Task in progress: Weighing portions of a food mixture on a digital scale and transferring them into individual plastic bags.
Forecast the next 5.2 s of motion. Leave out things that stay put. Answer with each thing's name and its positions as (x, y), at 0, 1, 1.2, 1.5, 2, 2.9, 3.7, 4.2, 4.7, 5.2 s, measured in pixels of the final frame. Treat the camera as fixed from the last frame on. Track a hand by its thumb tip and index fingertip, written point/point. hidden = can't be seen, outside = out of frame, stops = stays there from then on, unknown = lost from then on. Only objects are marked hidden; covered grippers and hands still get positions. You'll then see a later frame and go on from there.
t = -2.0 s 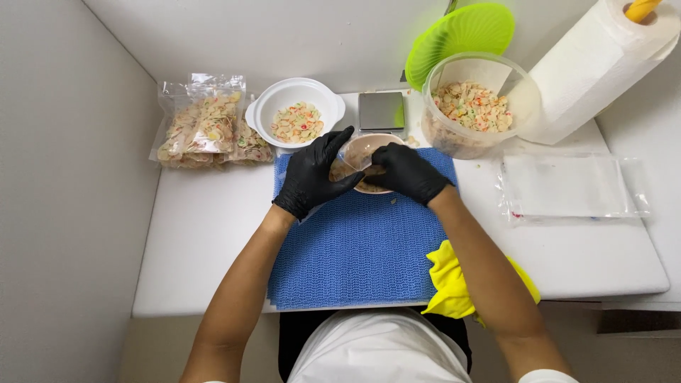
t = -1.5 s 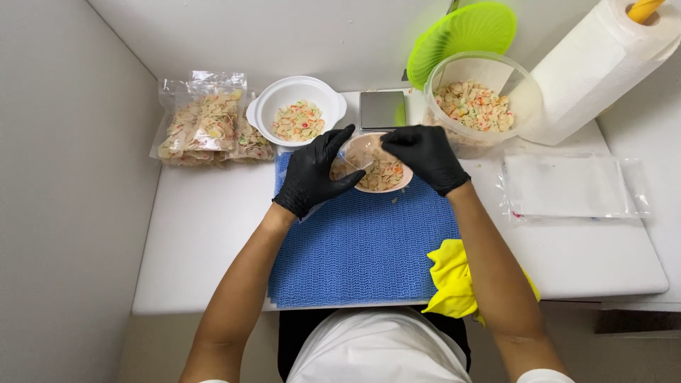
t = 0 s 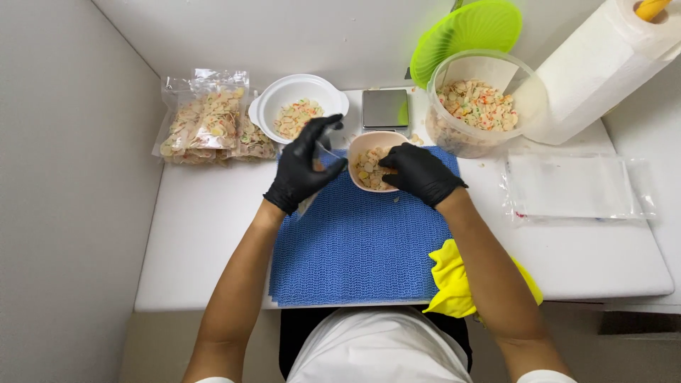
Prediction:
small clear zip bag with food flakes: (316, 173) (337, 171) stops
left hand: (349, 164)/(337, 115) (367, 172)/(353, 119) (368, 172)/(354, 120) (367, 171)/(354, 120) (365, 171)/(353, 121) (366, 171)/(355, 122) (362, 169)/(350, 118) (357, 171)/(352, 124) stops
right hand: (384, 179)/(382, 167) (377, 159)/(376, 155) (370, 172)/(377, 169) (381, 138)/(382, 131) (376, 169)/(372, 164) (375, 170)/(373, 162) (376, 159)/(373, 151) (377, 168)/(373, 160) (371, 140)/(371, 131) (382, 152)/(376, 146)

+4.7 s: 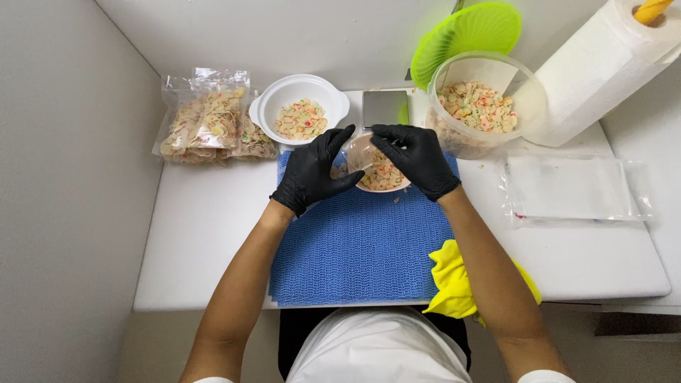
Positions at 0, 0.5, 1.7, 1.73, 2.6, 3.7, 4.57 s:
small clear zip bag with food flakes: (336, 172) (337, 172) (336, 172) (336, 172) (308, 162) (337, 173) (336, 171)
left hand: (360, 173)/(354, 125) (360, 174)/(354, 126) (360, 174)/(355, 125) (360, 174)/(355, 125) (322, 138)/(311, 103) (363, 176)/(357, 127) (360, 175)/(354, 125)
right hand: (372, 141)/(371, 132) (382, 153)/(376, 146) (379, 160)/(373, 152) (377, 167)/(371, 158) (385, 139)/(383, 138) (373, 172)/(369, 165) (369, 176)/(370, 166)

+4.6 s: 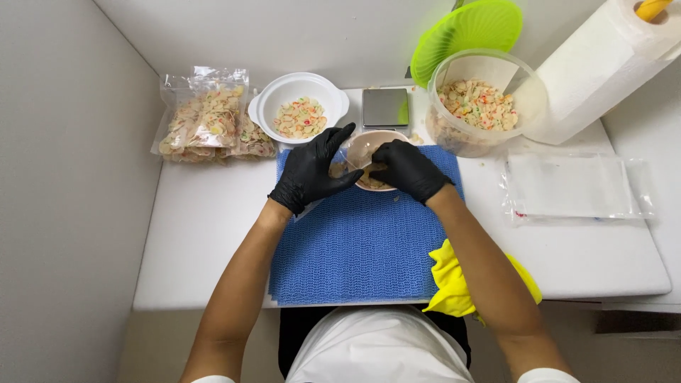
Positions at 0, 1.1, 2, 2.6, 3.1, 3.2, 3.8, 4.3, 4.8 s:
small clear zip bag with food flakes: (335, 170) (300, 169) (286, 162) (337, 170) stops
left hand: (359, 174)/(353, 124) (266, 115)/(294, 98) (236, 119)/(278, 91) (367, 180)/(355, 121) (367, 181)/(356, 123) (365, 177)/(351, 119) stops
right hand: (369, 175)/(369, 165) (371, 159)/(365, 150) (375, 142)/(374, 139) (365, 175)/(369, 169) (377, 167)/(379, 165) (376, 162)/(380, 159) (379, 163)/(385, 155) (383, 173)/(380, 161) (381, 155)/(374, 147)

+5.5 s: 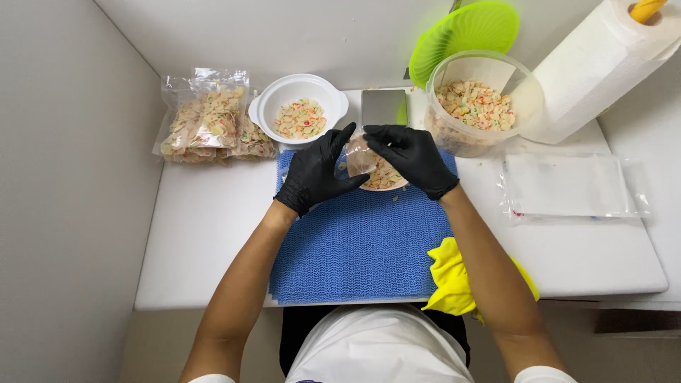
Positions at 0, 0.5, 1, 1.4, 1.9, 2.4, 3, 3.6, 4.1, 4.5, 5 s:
right hand: (368, 141)/(367, 131) (377, 163)/(372, 156) (369, 180)/(370, 171) (373, 139)/(373, 132) (377, 164)/(371, 162) (382, 173)/(376, 159) (378, 146)/(375, 139) (376, 133)/(380, 129) (376, 164)/(372, 160) (375, 156)/(373, 148) (383, 147)/(380, 141)

